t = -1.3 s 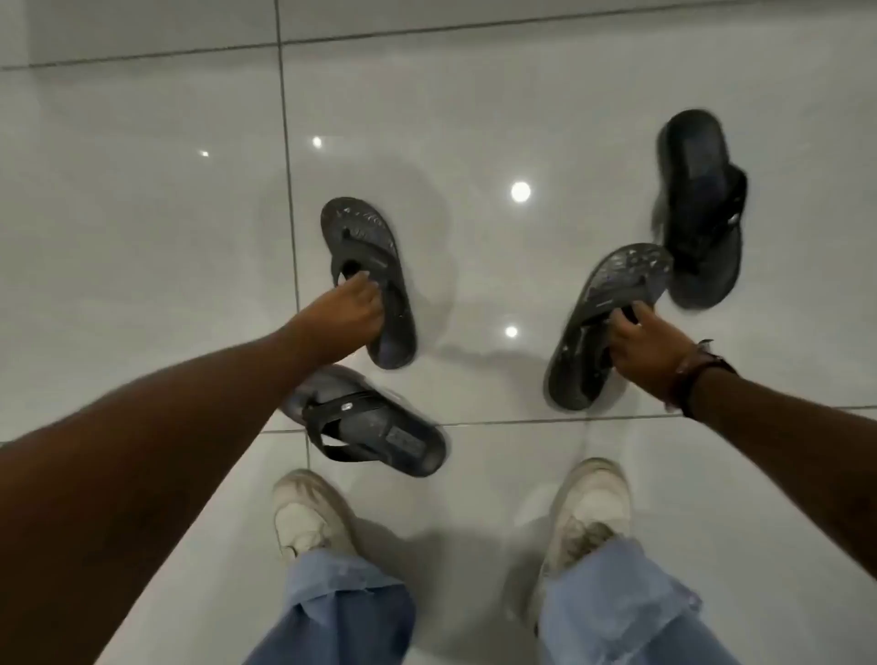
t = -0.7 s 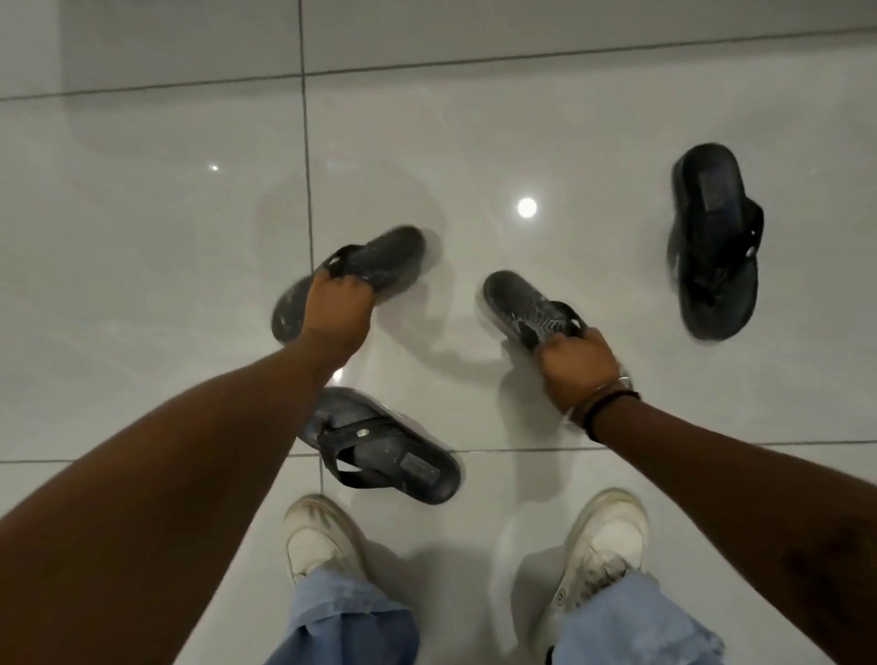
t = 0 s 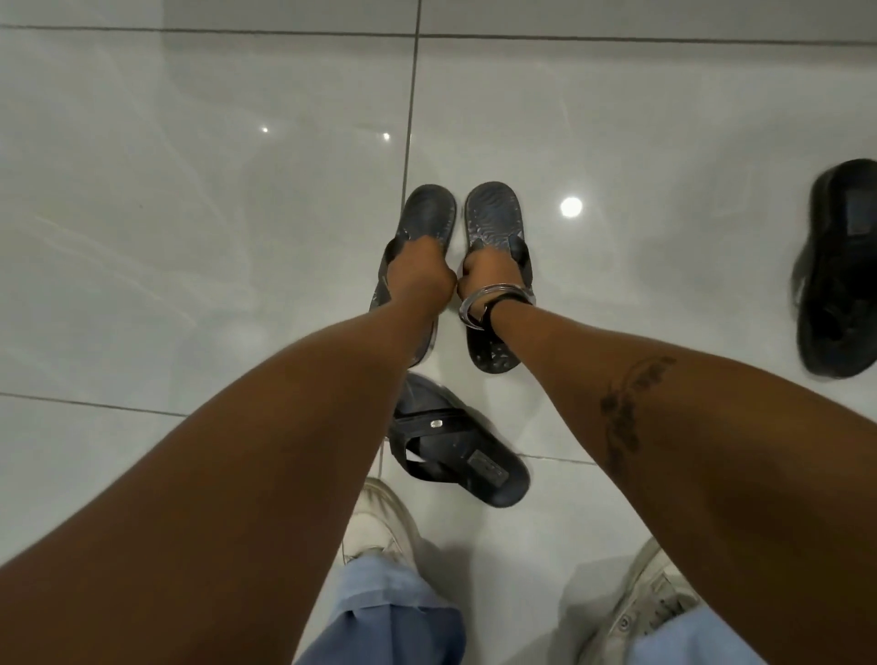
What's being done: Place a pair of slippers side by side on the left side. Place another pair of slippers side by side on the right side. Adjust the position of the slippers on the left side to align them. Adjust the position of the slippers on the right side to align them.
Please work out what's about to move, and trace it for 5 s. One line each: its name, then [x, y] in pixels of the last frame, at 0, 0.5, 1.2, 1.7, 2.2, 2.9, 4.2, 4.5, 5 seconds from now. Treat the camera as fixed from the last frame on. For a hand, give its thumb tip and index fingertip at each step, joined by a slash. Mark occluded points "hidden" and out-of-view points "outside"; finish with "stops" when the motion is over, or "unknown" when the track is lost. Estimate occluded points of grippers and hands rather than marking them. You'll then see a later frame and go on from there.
dark flip-flop with white-patterned footbed: [415, 271] [413, 275] [413, 275] [413, 275] [413, 275] [400, 250] [387, 118] stops
dark flip-flop with white-patterned footbed: [495, 274] [497, 276] [497, 276] [497, 276] [497, 276] [474, 261] [453, 119] stops
black flip-flop with silver stud: [451, 439] [451, 439] [643, 436] [724, 301] [715, 298] [715, 298] [715, 298] [715, 298] [724, 315]
black flip-flop with silver stud: [841, 269] [841, 269] [857, 402] [817, 323] [819, 313] [819, 313] [819, 313] [819, 313] [833, 322]
left hand: [440, 269]/[436, 268] [406, 475]/[416, 468] [691, 486]/[674, 486] [783, 324]/[786, 341] [542, 268]/[517, 275] [438, 254]/[439, 256] [435, 83]/[403, 85] [584, 160]/[570, 117] [634, 249]/[613, 210]
right hand: [470, 276]/[467, 278] [739, 293]/[755, 252] [830, 415]/[838, 421] [799, 342]/[787, 351] [671, 316]/[677, 269] [537, 281]/[564, 223] [546, 269]/[563, 198] [657, 244]/[674, 214] [781, 324]/[787, 323]

